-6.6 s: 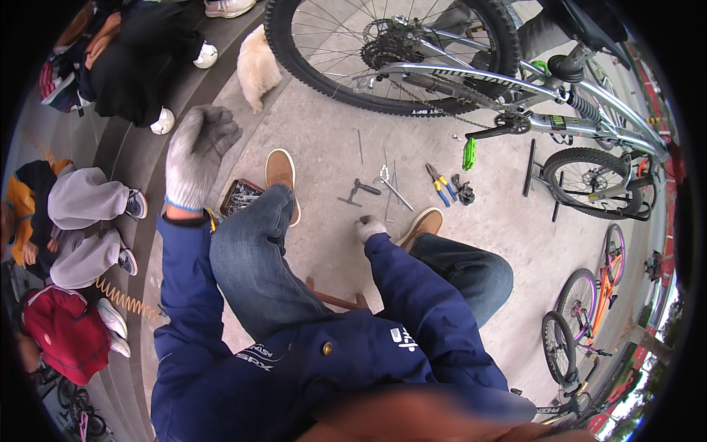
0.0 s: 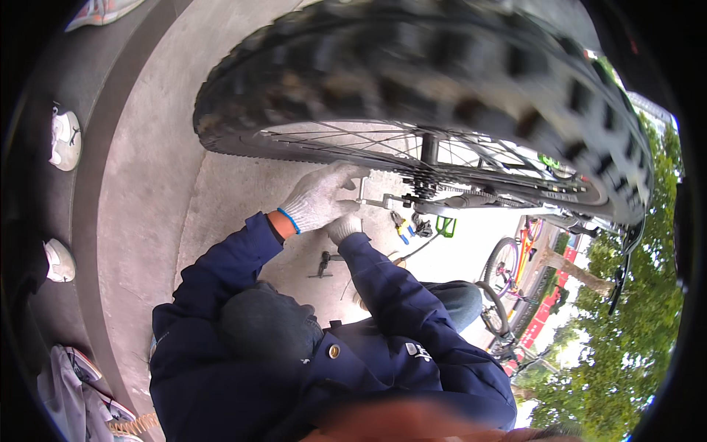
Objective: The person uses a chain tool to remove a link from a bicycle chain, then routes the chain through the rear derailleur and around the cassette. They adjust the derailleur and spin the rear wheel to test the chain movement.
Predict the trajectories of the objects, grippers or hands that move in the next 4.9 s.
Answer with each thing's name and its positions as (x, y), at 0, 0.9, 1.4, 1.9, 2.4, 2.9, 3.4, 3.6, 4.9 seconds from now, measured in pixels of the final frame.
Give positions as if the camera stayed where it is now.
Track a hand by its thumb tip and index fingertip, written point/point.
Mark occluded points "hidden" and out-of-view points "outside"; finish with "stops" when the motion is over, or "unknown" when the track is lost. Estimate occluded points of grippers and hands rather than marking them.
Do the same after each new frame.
long thin metal hex key: hidden (324, 228) (322, 223) (327, 227) (344, 236) (350, 235) (360, 234) (365, 229) (363, 229)
right hand: (324, 216)/(328, 210) (325, 231)/(315, 229) (323, 224)/(312, 222) (326, 228)/(317, 229) (343, 237)/(336, 238) (350, 239)/(342, 239) (359, 239)/(352, 237) (369, 236)/(361, 234) (369, 226)/(370, 216)

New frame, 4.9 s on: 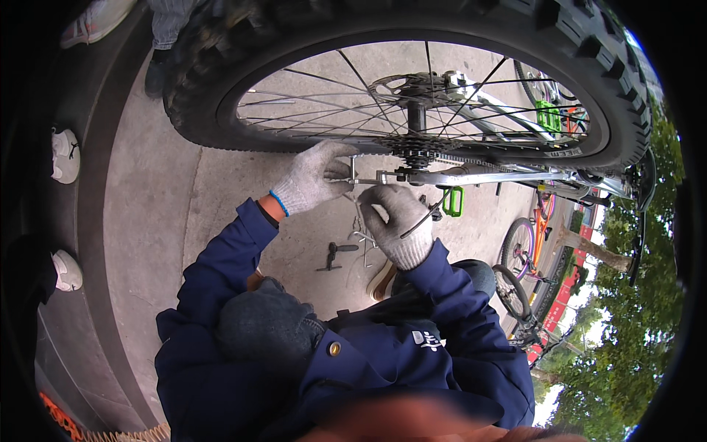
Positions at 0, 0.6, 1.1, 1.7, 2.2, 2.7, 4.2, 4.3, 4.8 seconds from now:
long thin metal hex key: (360, 210) (337, 219) (324, 214) (327, 217) (320, 208) (323, 211) (357, 211) stops
right hand: (366, 206)/(366, 196) (339, 208)/(337, 206) (335, 201)/(329, 201) (336, 199)/(332, 201) (332, 195)/(325, 199) (332, 196)/(329, 202) (358, 213)/(352, 218) stops

